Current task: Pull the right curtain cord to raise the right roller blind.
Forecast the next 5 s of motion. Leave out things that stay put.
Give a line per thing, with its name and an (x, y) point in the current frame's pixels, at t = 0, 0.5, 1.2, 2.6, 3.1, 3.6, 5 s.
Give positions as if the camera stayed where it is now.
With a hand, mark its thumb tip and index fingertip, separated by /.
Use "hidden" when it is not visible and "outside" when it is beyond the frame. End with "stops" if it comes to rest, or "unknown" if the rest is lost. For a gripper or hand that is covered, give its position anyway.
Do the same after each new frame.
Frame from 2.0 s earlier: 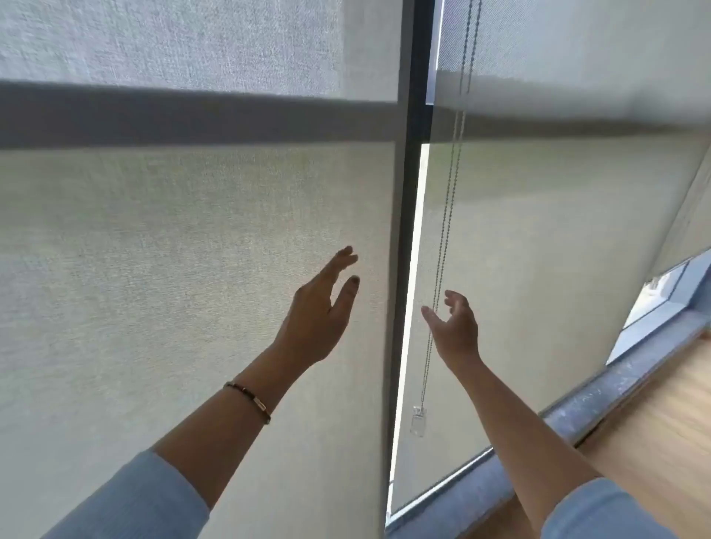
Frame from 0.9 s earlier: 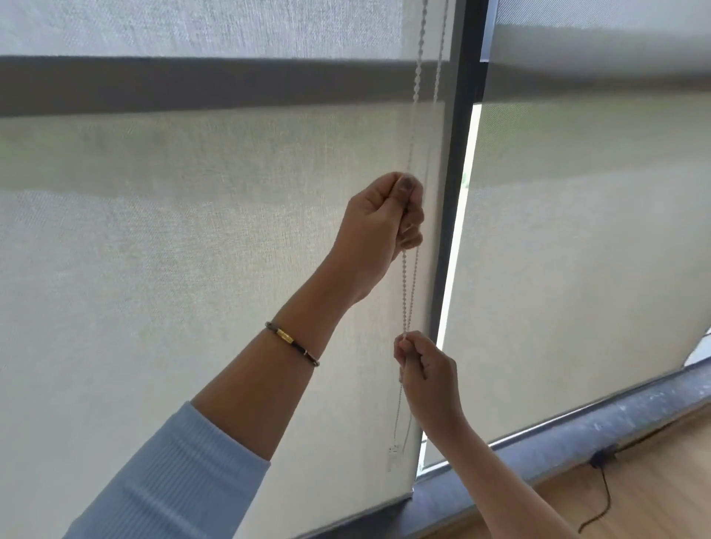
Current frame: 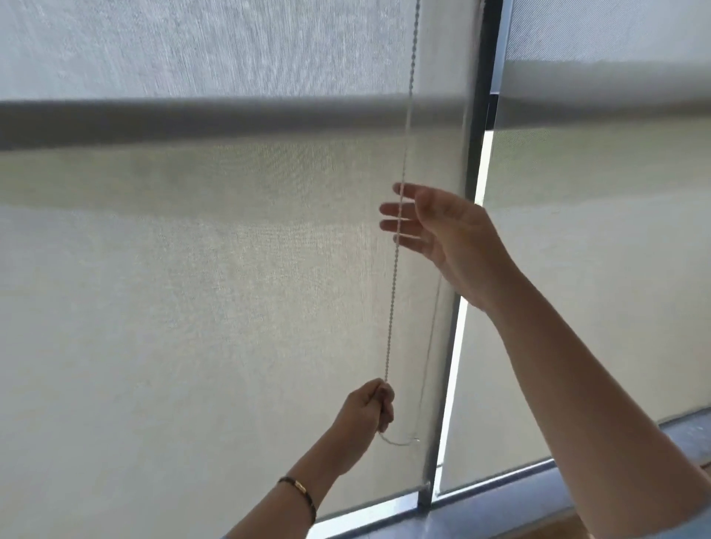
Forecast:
white beaded cord loop with clear weight: (397, 256) (410, 237) (416, 190) (399, 232) (425, 222) (444, 231) (401, 223)
grey fabric roller blind: (233, 256) (232, 242) (239, 217) (241, 223) (265, 245) (222, 201) (225, 193)
left hand: (379, 395)/(391, 407) (377, 295)/(395, 280) (423, 104)/(441, 102) (388, 323)/(402, 331) outside outside/(462, 13) (389, 305)/(402, 320)
right hand: (418, 203)/(396, 197) (412, 204)/(395, 202) (419, 224)/(403, 237) (407, 99)/(392, 104) (419, 113)/(409, 124) (427, 185)/(415, 201) (407, 102)/(388, 103)

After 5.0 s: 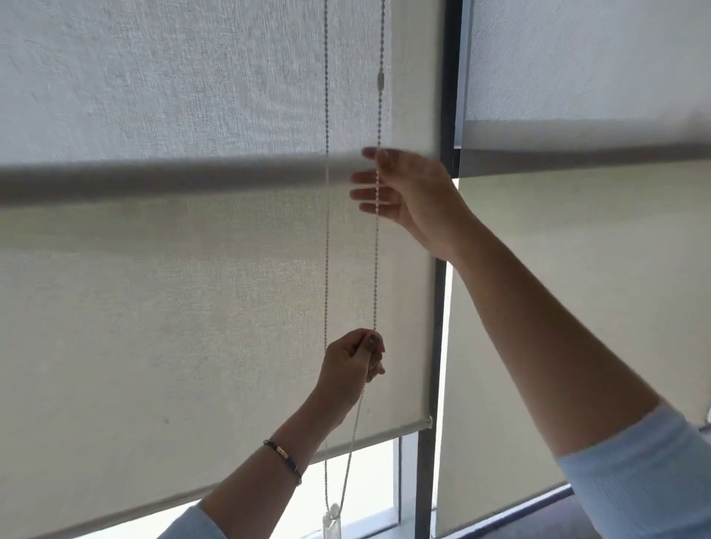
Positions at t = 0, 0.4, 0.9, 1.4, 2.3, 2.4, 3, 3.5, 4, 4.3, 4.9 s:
white beaded cord loop with clear weight: (375, 267) (377, 256) (432, 248) (422, 227) (390, 255) (384, 252) (393, 245) (408, 254) (393, 252) (388, 247) (396, 231)
grey fabric roller blind: (217, 239) (206, 233) (211, 221) (217, 193) (230, 180) (231, 178) (217, 172) (227, 153) (223, 132) (216, 121) (208, 95)
left hand: (371, 340)/(384, 354) (371, 344)/(383, 358) (343, 118)/(370, 111) (404, 75)/(428, 83) (392, 307)/(406, 310) (386, 304)/(398, 307) (388, 315)/(399, 323) (382, 347)/(393, 324) (396, 148)/(408, 151) (380, 170)/(384, 174) (389, 265)/(397, 268)
right hand: (377, 164)/(362, 163) (383, 77)/(373, 87) (428, 71)/(413, 89) (420, 212)/(405, 229) (389, 388)/(379, 390) (399, 341)/(385, 330) (400, 111)/(387, 98) (405, 254)/(396, 251) (384, 323)/(384, 333) (441, 279)/(416, 283) (416, 32)/(382, 46)

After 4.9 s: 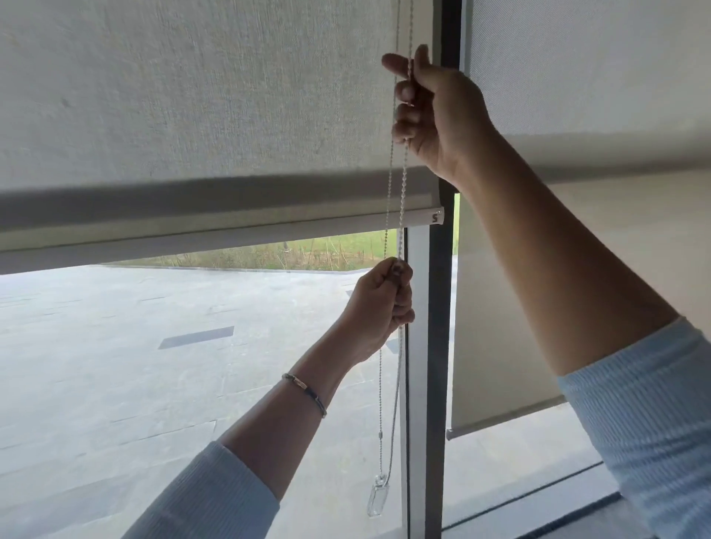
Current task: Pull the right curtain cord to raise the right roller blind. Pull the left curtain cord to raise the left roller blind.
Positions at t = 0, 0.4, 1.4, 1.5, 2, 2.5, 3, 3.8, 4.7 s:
white beaded cord loop with clear weight: (400, 250) (414, 261) (417, 264) (429, 264) (429, 270) (429, 271) (421, 270) hidden hidden
grey fabric roller blind: (217, 124) (206, 109) (211, 101) stops
left hand: (393, 283)/(401, 286) (398, 308)/(407, 320) (413, 324)/(415, 342) (409, 321)/(411, 342) (400, 316)/(401, 334) (409, 313)/(410, 333) (388, 313)/(409, 312) outside unknown
right hand: (415, 61)/(383, 75) (421, 134)/(420, 135) (448, 183)/(479, 176) (423, 217)/(437, 216) (457, 241)/(443, 265) (458, 242)/(450, 267) (462, 250)/(452, 244) (66, 297)/(85, 242) unknown

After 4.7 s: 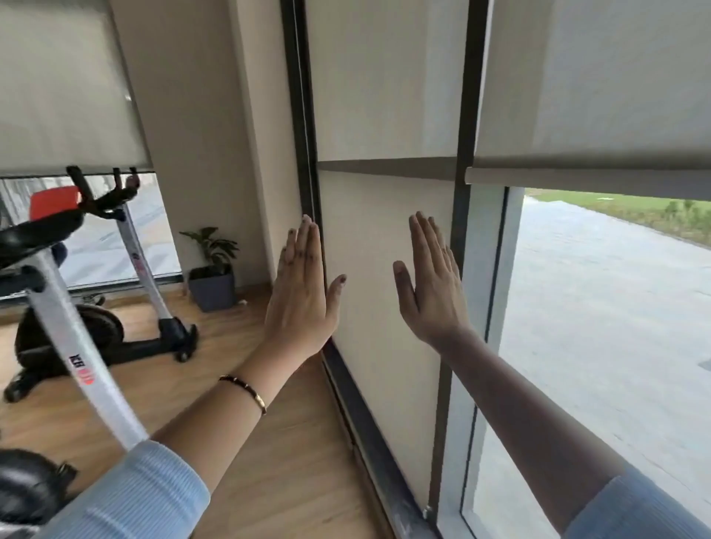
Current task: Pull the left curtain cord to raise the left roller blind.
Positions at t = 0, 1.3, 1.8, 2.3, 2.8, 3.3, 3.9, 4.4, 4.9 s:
white beaded cord loop with clear weight: hidden (301, 169) (301, 169) (301, 169) (313, 187) (293, 189) (279, 184) (275, 182) (273, 184)
grey fabric roller blind: (383, 211) (383, 211) (383, 211) (383, 211) (383, 211) (383, 211) (383, 211) (383, 211) (280, 187)
left hand: (340, 275)/(311, 228) (259, 207)/(246, 189) (258, 202)/(250, 190) (274, 201)/(273, 192) (286, 195)/(289, 190) (288, 195)/(294, 192) (275, 199)/(272, 201) (269, 203)/(265, 204) (271, 199)/(270, 200)
right hand: (399, 262)/(414, 220) (278, 203)/(283, 189) (276, 201)/(282, 192) (300, 204)/(302, 202) (311, 214)/(313, 216) (294, 219)/(291, 220) (289, 219)/(288, 220) (286, 198)/(287, 201) (283, 216)/(277, 215)

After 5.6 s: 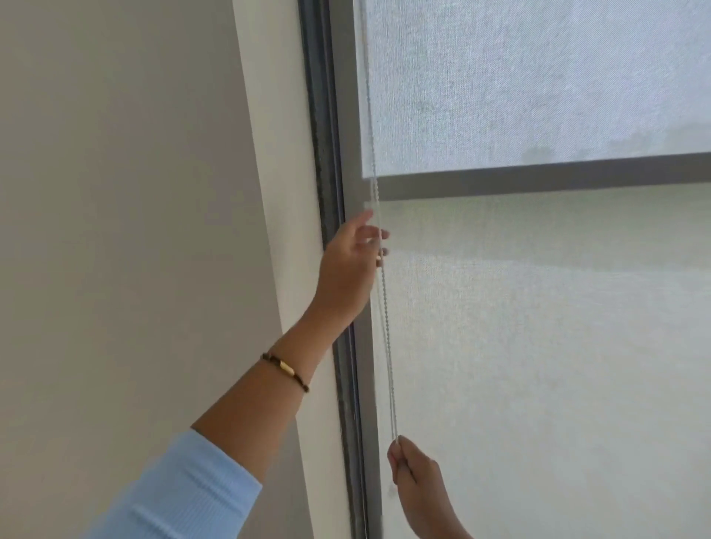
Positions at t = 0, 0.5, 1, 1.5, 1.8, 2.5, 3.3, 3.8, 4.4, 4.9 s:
white beaded cord loop with clear weight: (383, 272) (362, 268) (364, 261) (381, 263) (375, 255) (357, 252) (373, 246) (406, 245) (389, 235) (389, 234)
grey fabric roller blind: (533, 267) (534, 264) (528, 257) (529, 252) (528, 249) (521, 235) (522, 211) (530, 193) (540, 186) (536, 177)
left hand: (372, 240)/(376, 218) (360, 235)/(368, 255) (372, 338)/(378, 362) (388, 430)/(394, 450) (399, 477)/(409, 491) (337, 130)/(364, 155) (382, 275)/(377, 316) (430, 389)/(425, 438) (377, 29)/(399, 42) (376, 122)/(384, 139)
right hand: (404, 461)/(402, 471) (391, 510)/(392, 523) (425, 324)/(416, 307) (372, 189)/(352, 202) (377, 275)/(371, 292) (367, 422)/(364, 440) (418, 272)/(399, 264) (398, 152)/(393, 149) (387, 151)/(384, 158) (387, 209)/(380, 230)

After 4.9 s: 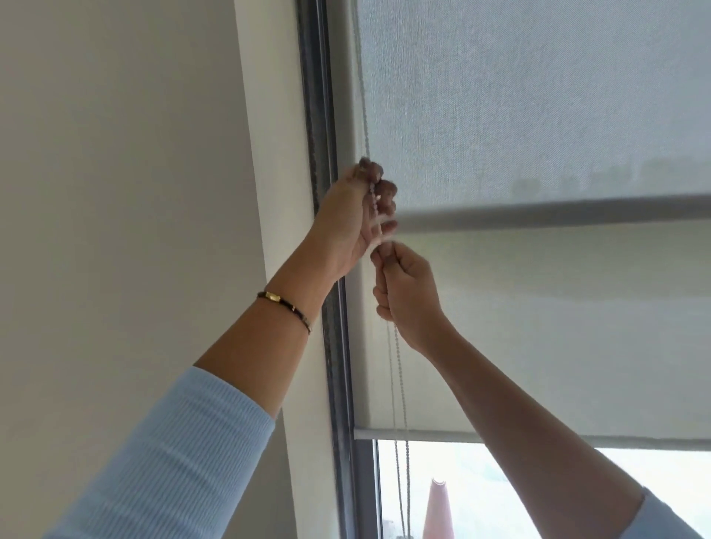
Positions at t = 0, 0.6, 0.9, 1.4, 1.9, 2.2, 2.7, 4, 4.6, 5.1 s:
white beaded cord loop with clear weight: (386, 272) (370, 271) (379, 274) (387, 277) (399, 282) (400, 283) (399, 282) (392, 277) (405, 286) (408, 288)
grey fabric roller blind: (528, 222) (517, 196) (517, 191) (523, 180) (532, 171) (541, 167) (542, 154) (532, 129) (533, 132) (539, 130)
left hand: (373, 168)/(381, 185) (383, 354)/(391, 379) (393, 399)/(399, 425) (416, 458)/(415, 484) (381, 262)/(407, 260) (388, 170)/(410, 170) (396, 255)/(404, 261) (398, 374)/(407, 396) (408, 382)/(418, 405) (411, 393)/(424, 413)
right hand: (384, 249)/(377, 270) (414, 381)/(400, 394) (408, 290)/(384, 293) (389, 304)/(382, 324) (409, 377)/(405, 391) (410, 394)/(410, 417) (416, 456)/(417, 479) (391, 274)/(382, 272) (403, 274)/(396, 279) (407, 284)/(400, 283)

